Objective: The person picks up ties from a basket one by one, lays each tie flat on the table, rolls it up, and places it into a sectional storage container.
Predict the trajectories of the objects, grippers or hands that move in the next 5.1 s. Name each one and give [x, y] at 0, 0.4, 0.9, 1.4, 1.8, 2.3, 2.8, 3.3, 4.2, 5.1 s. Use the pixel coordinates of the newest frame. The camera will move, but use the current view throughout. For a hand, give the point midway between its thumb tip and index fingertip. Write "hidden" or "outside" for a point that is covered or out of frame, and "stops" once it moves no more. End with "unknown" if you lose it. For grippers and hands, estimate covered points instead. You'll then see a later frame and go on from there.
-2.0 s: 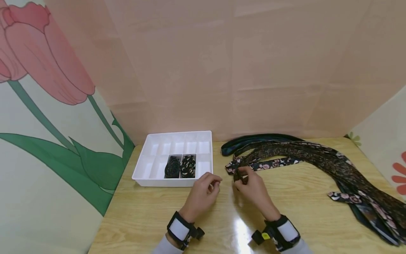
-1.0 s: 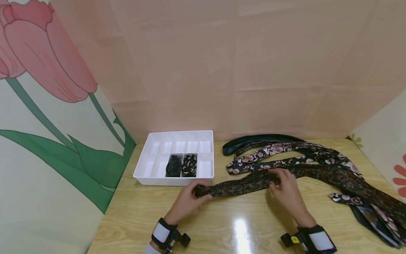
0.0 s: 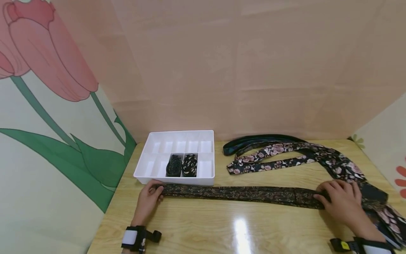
dark brown patterned tie: [263, 195] [257, 200] [254, 200] [254, 200] [261, 200] stops
left hand: [173, 185] [159, 185] [150, 188] [151, 190] [156, 189] [160, 189] [171, 190] [171, 189] [178, 195] [181, 199]
right hand: [326, 195] [325, 197] [340, 207] [307, 197] [231, 205] [222, 203] [223, 203] [220, 204] [187, 203] [185, 199]

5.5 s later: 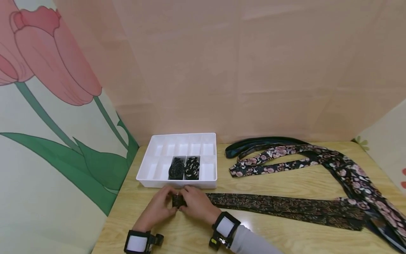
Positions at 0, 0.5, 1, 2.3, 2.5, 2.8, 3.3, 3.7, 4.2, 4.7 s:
dark brown patterned tie: [266, 204] [268, 205] [265, 206] [266, 207] [264, 207] [263, 208] [263, 208] [263, 209] [262, 209] [258, 210]
left hand: [187, 202] [191, 204] [193, 205] [204, 209] [205, 209] [207, 208] [209, 208] [210, 209] [214, 209] [214, 209]
right hand: [190, 201] [192, 203] [194, 205] [206, 208] [207, 207] [208, 206] [211, 207] [212, 207] stops

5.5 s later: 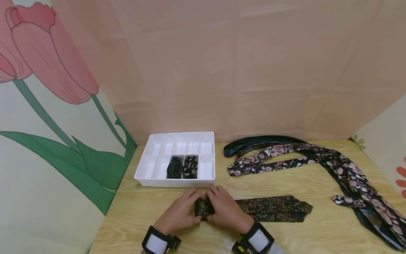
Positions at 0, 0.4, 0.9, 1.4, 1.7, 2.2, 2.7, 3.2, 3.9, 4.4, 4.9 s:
dark brown patterned tie: [251, 208] [248, 207] [249, 207] [208, 209] [209, 210] [209, 210] [212, 213] stops
left hand: [214, 209] [216, 211] [217, 212] [219, 212] [220, 213] [222, 213] [224, 214] [222, 214] [223, 212] stops
right hand: [215, 209] [216, 211] [219, 211] [219, 209] [219, 211] [221, 212] [223, 214] [227, 214] stops

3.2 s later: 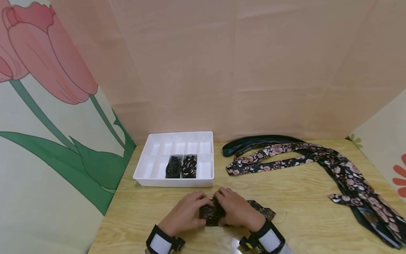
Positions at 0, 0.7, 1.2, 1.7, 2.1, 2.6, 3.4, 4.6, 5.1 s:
dark brown patterned tie: [211, 212] [211, 211] [213, 212] [213, 211] [213, 213] [213, 212] [215, 212] [217, 208] [215, 203]
left hand: [221, 214] [222, 212] [223, 213] [224, 211] [225, 213] [225, 210] [226, 210] [230, 206] [228, 193]
right hand: [226, 213] [224, 212] [226, 211] [225, 212] [226, 212] [224, 209] [228, 208] [230, 208] [228, 200]

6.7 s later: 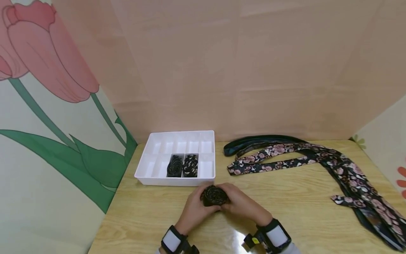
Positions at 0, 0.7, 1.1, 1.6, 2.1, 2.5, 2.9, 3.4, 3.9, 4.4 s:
dark brown patterned tie: [214, 196] [203, 184] [198, 162] [205, 162] [207, 163] [208, 165] stops
black tie with pink flowers: [316, 150] [316, 150] [316, 150] [316, 150] [316, 150] [316, 150] [315, 149] [311, 155] [306, 166] [304, 182]
left hand: [227, 195] [217, 184] [211, 161] [216, 160] [217, 163] [216, 167] [213, 165] [236, 192] [233, 192] [198, 187]
right hand: [228, 197] [227, 183] [227, 172] [225, 172] [225, 172] [225, 173] [241, 170] [244, 193] [259, 189] [282, 189]

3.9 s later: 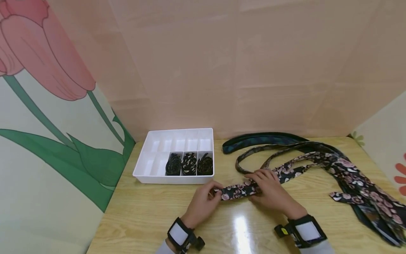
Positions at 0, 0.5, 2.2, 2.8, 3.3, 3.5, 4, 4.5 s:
black tie with pink flowers: [304, 164] [302, 179] [255, 204] [255, 203] [270, 204] [264, 203] stops
left hand: [232, 190] [197, 186] [150, 186] [151, 194] [153, 194] [158, 193] [159, 194] [172, 194]
right hand: [258, 187] [281, 187] [343, 214] [331, 195] [245, 205] [231, 204] stops

